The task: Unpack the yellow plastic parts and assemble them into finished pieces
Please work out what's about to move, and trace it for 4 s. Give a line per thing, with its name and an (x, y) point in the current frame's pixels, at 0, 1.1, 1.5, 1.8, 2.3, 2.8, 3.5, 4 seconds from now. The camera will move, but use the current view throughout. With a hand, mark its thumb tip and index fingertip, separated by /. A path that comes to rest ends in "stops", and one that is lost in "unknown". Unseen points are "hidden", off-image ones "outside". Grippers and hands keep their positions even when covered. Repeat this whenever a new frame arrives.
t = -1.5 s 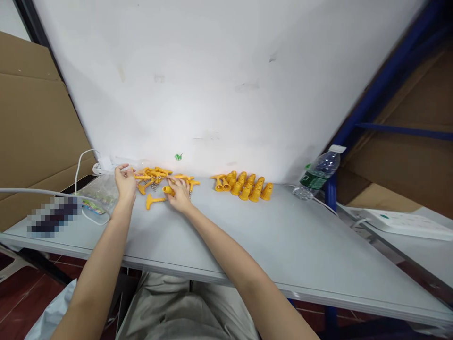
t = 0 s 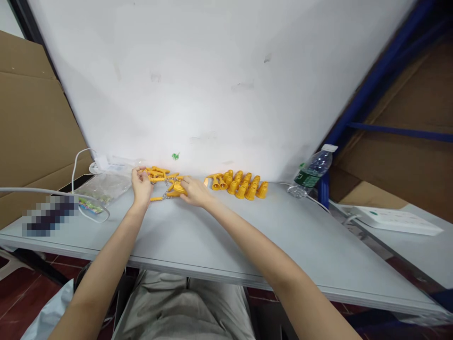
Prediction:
yellow plastic cone sleeve: (178, 188) (191, 192) (191, 194) (191, 194) (193, 191) (187, 187) (168, 191) (191, 180)
yellow T-handle corkscrew: (154, 199) (154, 199) (154, 199) (154, 199) (154, 199) (148, 194) (143, 189) (143, 182)
left hand: (146, 169)/(144, 168) (171, 186)/(172, 183) stops
right hand: (181, 193)/(181, 191) (197, 194)/(192, 191) (199, 194)/(189, 189) (199, 194)/(192, 195) (201, 194)/(196, 192) (189, 190)/(182, 184) (172, 193)/(162, 188) (189, 184)/(186, 182)

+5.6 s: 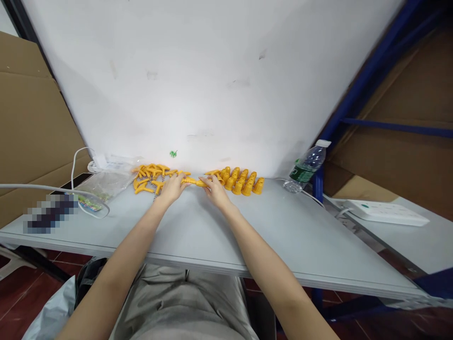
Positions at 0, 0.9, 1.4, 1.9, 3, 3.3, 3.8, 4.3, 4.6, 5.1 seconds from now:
yellow plastic cone sleeve: (200, 183) (200, 183) (201, 184) (201, 183) (199, 182) (199, 182) (199, 182) (196, 181) (201, 174) (203, 177)
yellow T-handle corkscrew: (186, 181) (185, 183) (185, 184) (185, 183) (183, 182) (183, 183) (183, 183) (182, 181) (200, 165) (207, 172)
left hand: (188, 183)/(186, 179) (184, 186)/(185, 183) (185, 186)/(185, 183) (185, 186)/(186, 183) (185, 187)/(185, 181) (185, 186)/(185, 181) (185, 187)/(185, 181) (182, 189)/(179, 173) (180, 190)/(177, 171) (182, 191)/(180, 175)
right hand: (203, 186)/(196, 178) (200, 184)/(205, 185) (204, 178)/(208, 193) (204, 182)/(201, 184) (202, 181)/(200, 180) (203, 185)/(201, 176) (202, 184)/(201, 177) (196, 182)/(196, 176) (202, 178)/(196, 171) (204, 184)/(200, 182)

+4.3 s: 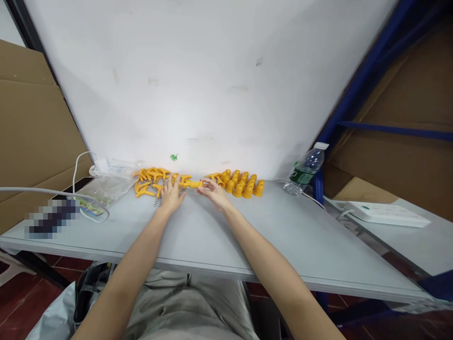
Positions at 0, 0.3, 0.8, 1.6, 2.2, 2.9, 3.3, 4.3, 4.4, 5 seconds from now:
yellow plastic cone sleeve: (197, 184) (202, 177) (204, 179) (207, 184) (207, 184) (207, 184) (207, 184) hidden hidden hidden
yellow T-handle corkscrew: (183, 184) (200, 167) (207, 175) stops
yellow plastic cone sleeve: (259, 189) (259, 189) (259, 189) (258, 187) (258, 188) (240, 174) (222, 180) (216, 183) (214, 183) (206, 189)
yellow T-handle corkscrew: (157, 188) (157, 188) (157, 188) (157, 188) (157, 188) (157, 187) (155, 186) (156, 176) (156, 176) (175, 186)
left hand: (183, 191)/(180, 176) (181, 192)/(178, 174) (183, 194)/(181, 178) (184, 194)/(183, 179) (184, 195)/(184, 181) (166, 190)/(167, 183) (161, 194)/(163, 187) (160, 177)/(154, 171) (160, 176)/(153, 170) (180, 184)/(177, 183)
right hand: (197, 185)/(197, 179) (203, 181)/(197, 174) (204, 186)/(201, 185) (254, 181)/(259, 175) (252, 192)/(250, 188) (235, 181)/(240, 168) (222, 188)/(221, 178) (219, 190)/(217, 181) (219, 190)/(215, 181) (211, 195)/(206, 185)

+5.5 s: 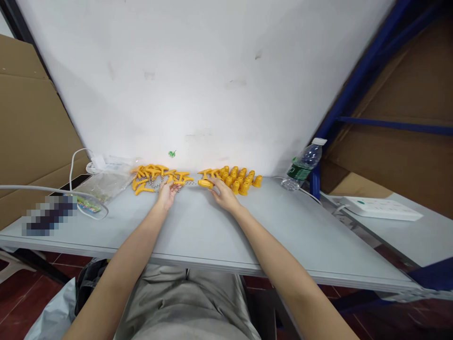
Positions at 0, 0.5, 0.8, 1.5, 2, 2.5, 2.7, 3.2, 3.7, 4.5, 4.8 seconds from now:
yellow T-handle corkscrew: (173, 182) (179, 183) (184, 183) (186, 180) (187, 181) (187, 181) (187, 181) (186, 181) (181, 176) (199, 171) (199, 172)
right hand: (210, 189)/(205, 180) (202, 186)/(200, 178) (203, 178)/(206, 189) (209, 176)/(205, 190) (211, 174)/(206, 190) (206, 183)/(204, 175) (206, 182)/(204, 175) (206, 178)/(204, 181) (198, 183)/(199, 177) (200, 181)/(197, 177) (194, 184)/(197, 175)

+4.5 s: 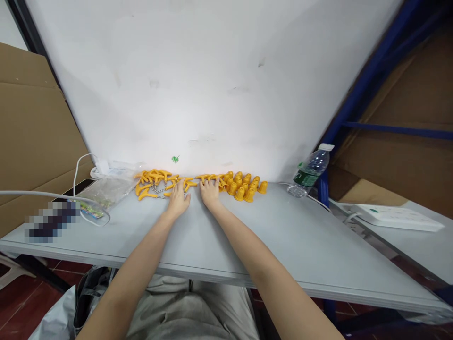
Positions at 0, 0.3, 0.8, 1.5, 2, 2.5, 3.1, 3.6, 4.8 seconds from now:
yellow plastic cone sleeve: (250, 195) (250, 195) (250, 194) (251, 193) (250, 194) (246, 204) (226, 199) (214, 198) (209, 188)
yellow T-handle corkscrew: hidden hidden hidden (177, 183) (177, 183) (178, 181) (170, 177) (172, 178) (179, 185)
left hand: (188, 194)/(186, 178) (188, 194)/(187, 179) (190, 198)/(193, 190) (205, 195)/(203, 185) (206, 198)/(208, 186) (186, 189)/(190, 183) (182, 190)/(181, 190) (178, 184)/(172, 184) (186, 181)/(189, 184)
right hand: (203, 187)/(200, 183) (197, 189)/(200, 181) (232, 187)/(230, 178) (247, 192)/(246, 189) (246, 194)/(248, 186) (241, 195)/(240, 188) (220, 205)/(224, 202) (212, 201)/(210, 197) (211, 193)/(209, 185)

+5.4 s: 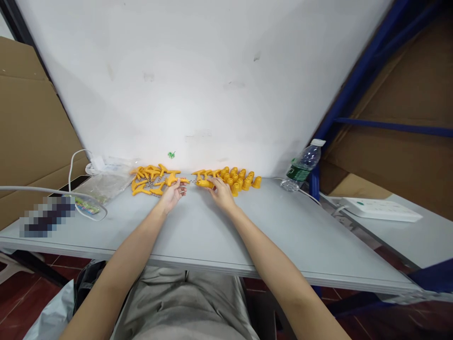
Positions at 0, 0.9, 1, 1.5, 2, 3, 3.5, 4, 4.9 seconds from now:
yellow T-handle corkscrew: (174, 179) (182, 180) (183, 180) (182, 179) (182, 182) (184, 183) (183, 181) (184, 182) (185, 184)
left hand: (182, 177)/(184, 180) (185, 180)/(186, 185) (186, 184)/(184, 182) (184, 183)/(178, 170) (183, 188)/(180, 173) (188, 188)/(183, 173) (187, 185)/(179, 171) (187, 185)/(187, 179) (193, 184)/(187, 181)
right hand: (207, 187)/(204, 180) (207, 185)/(204, 177) (207, 183)/(207, 174) (202, 182)/(203, 176) (204, 187)/(203, 181) (209, 177)/(214, 188) (206, 181)/(206, 176) (207, 179)/(209, 182) (206, 183)/(207, 179)

